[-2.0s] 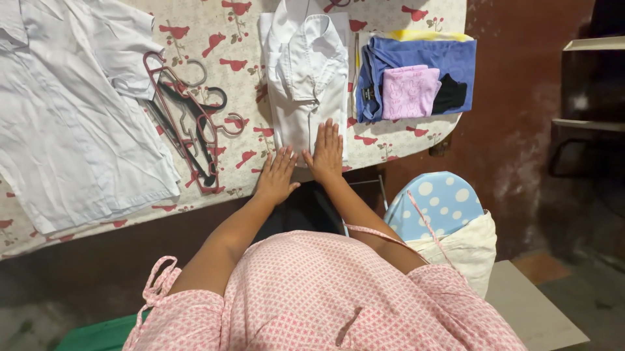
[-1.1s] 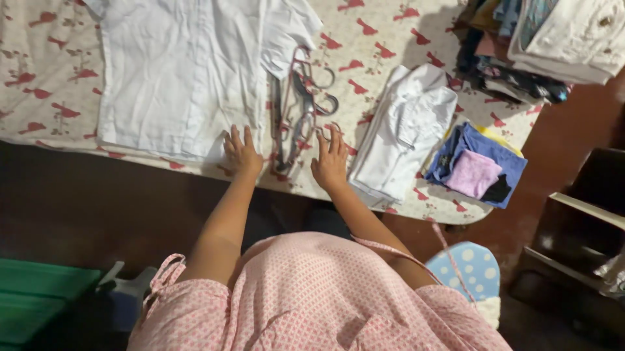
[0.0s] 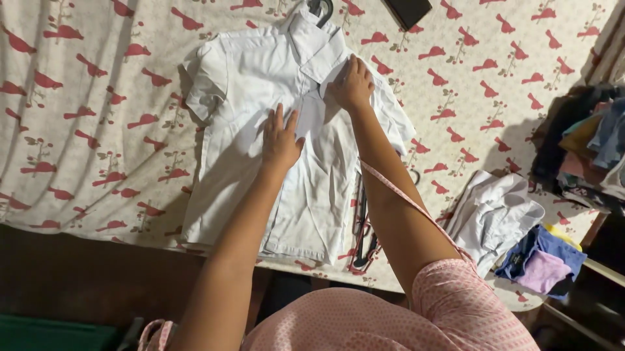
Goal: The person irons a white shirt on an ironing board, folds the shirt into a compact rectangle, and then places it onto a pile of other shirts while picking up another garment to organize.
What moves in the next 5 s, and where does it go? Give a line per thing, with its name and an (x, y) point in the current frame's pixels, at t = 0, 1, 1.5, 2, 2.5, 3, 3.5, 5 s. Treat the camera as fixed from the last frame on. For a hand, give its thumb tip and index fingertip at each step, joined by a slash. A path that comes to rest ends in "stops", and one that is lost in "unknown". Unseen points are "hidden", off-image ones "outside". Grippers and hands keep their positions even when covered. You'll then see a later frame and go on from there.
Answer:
black plastic hanger: (321, 12) (446, 43) (492, 65) (515, 135) (453, 233) (452, 229) (436, 234) (457, 226)
left hand: (303, 141)/(295, 111) (519, 174)/(521, 104) unknown
right hand: (332, 84)/(353, 54) (512, 186)/(518, 181) outside outside outside/(601, 325) outside outside outside

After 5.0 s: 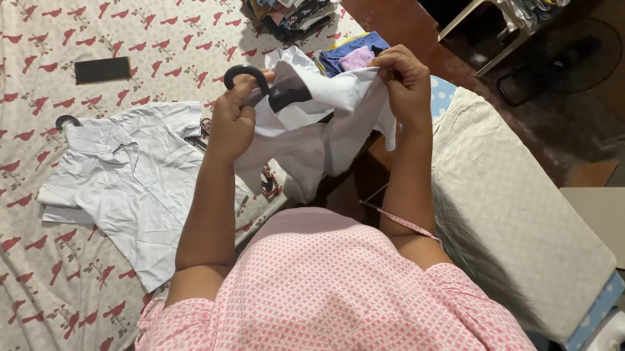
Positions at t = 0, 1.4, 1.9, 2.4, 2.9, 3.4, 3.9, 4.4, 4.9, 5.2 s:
white short-sleeved shirt: (308, 127) (285, 135) (284, 138) (278, 137) (263, 144) (258, 144) (260, 147) (271, 146) (279, 143) (285, 111)
black plastic hanger: (273, 94) (257, 93) hidden hidden hidden hidden hidden hidden hidden (258, 111)
left hand: (249, 110)/(271, 80) (270, 108)/(259, 101) (283, 93)/(276, 92) (274, 94)/(268, 94) (261, 102)/(253, 107) (255, 99)/(250, 107) (254, 97)/(245, 107) (262, 98)/(252, 109) (268, 96)/(261, 106) (268, 111)/(260, 118)
right hand: (379, 72)/(371, 65) (298, 89)/(299, 83) (292, 90)/(293, 87) (285, 85)/(284, 84) (267, 104)/(266, 94) (258, 104)/(261, 97) (263, 109)/(263, 94) (273, 108)/(274, 92) (278, 97)/(280, 87) (302, 64)/(303, 57)

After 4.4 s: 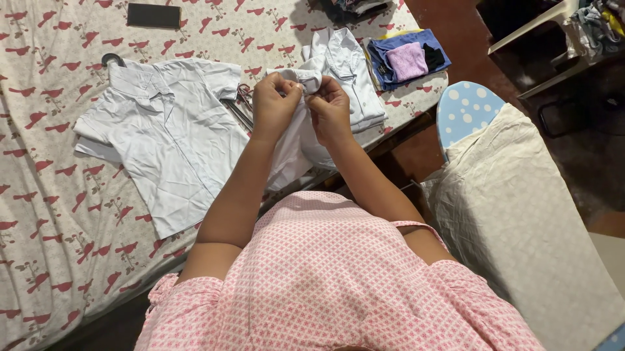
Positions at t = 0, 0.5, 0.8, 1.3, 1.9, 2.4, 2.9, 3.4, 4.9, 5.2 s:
white short-sleeved shirt: (298, 137) (306, 135) (319, 105) (312, 106) (294, 111) (306, 131) (329, 123) (355, 124) (391, 158) (440, 201)
black plastic hanger: hidden hidden (291, 99) (275, 88) (292, 87) (301, 87) (228, 52) (235, 98) (237, 134) (237, 134)
left hand: (299, 87)/(288, 95) (307, 86)/(296, 95) (301, 101)/(292, 106) (286, 84)/(283, 75) (250, 55)/(248, 68) (222, 44)/(223, 58) (150, 60)/(171, 69) (207, 54)/(208, 66) (388, 134)/(396, 129) (445, 165)/(459, 163)
right hand: (308, 99)/(312, 83) (315, 89)/(319, 79) (348, 62)/(352, 54) (359, 59)/(353, 42) (351, 77)/(339, 70) (328, 97)/(323, 80) (365, 98)/(358, 89) (420, 115)/(413, 103) (424, 158)/(460, 131) (479, 217)/(525, 209)

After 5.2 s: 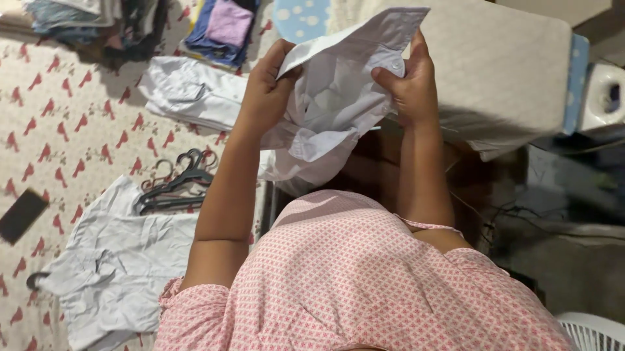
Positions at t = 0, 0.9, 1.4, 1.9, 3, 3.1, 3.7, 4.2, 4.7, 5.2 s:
white short-sleeved shirt: (332, 102) (575, 65) (483, 50) (488, 45) (488, 53) (490, 51) (502, 50) (504, 47) stops
left hand: (299, 73)/(303, 59) outside (491, 32)/(499, 17) (480, 49)/(487, 40) (488, 61)/(490, 57) (485, 68)/(487, 64) (514, 74)/(503, 61) (519, 61)/(510, 54) (518, 57)/(511, 54) (511, 58)/(507, 55)
right hand: (375, 76)/(403, 20) outside (500, 57)/(503, 49) (484, 60)/(494, 58) (504, 51)/(503, 54) (512, 39)/(510, 41) (551, 27)/(550, 31) (523, 57)/(521, 61) (523, 54)/(521, 57) (527, 56)/(527, 52)

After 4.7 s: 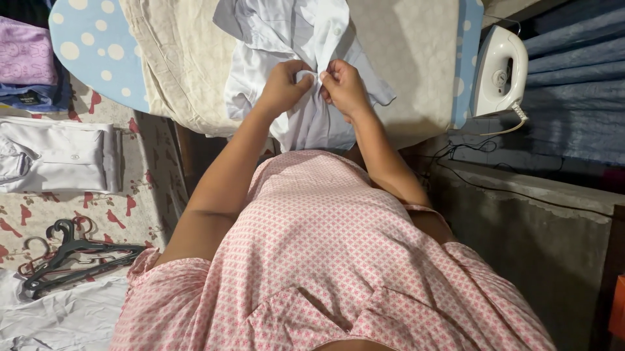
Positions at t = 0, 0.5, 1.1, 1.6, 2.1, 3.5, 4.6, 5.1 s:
left hand: (312, 80)/(311, 74) (308, 80)/(308, 75) (295, 70)/(291, 60) (325, 84)/(330, 69) (331, 113)/(330, 102) (326, 88)/(320, 75) (327, 93)/(323, 87) (329, 87)/(326, 77)
right hand: (321, 73)/(320, 76) (322, 77)/(322, 72) (358, 60)/(354, 57) (366, 44)/(363, 38) (345, 69)/(343, 71) (333, 84)/(336, 81) (334, 88)/(327, 93) (337, 82)/(329, 83)

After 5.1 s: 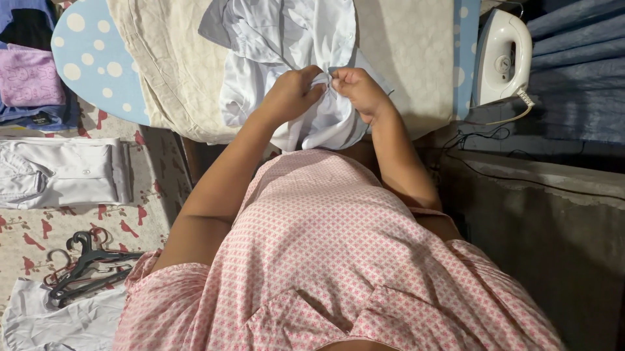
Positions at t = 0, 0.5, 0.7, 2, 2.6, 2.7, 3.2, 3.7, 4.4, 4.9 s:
left hand: (323, 90)/(319, 79) (324, 89)/(321, 83) (322, 88)/(320, 85) (323, 92)/(318, 83) (315, 89)/(320, 84) (302, 80)/(310, 75) (324, 91)/(324, 58) (329, 75)/(333, 63) (328, 70)/(335, 68) (344, 92)/(338, 83)
right hand: (332, 84)/(324, 85) (333, 82)/(325, 83) (333, 81)/(324, 83) (330, 84)/(330, 78) (336, 80)/(331, 78) (356, 66)/(350, 64) (365, 48)/(360, 52) (338, 103)/(339, 101) (353, 82)/(350, 76) (349, 84)/(353, 81)

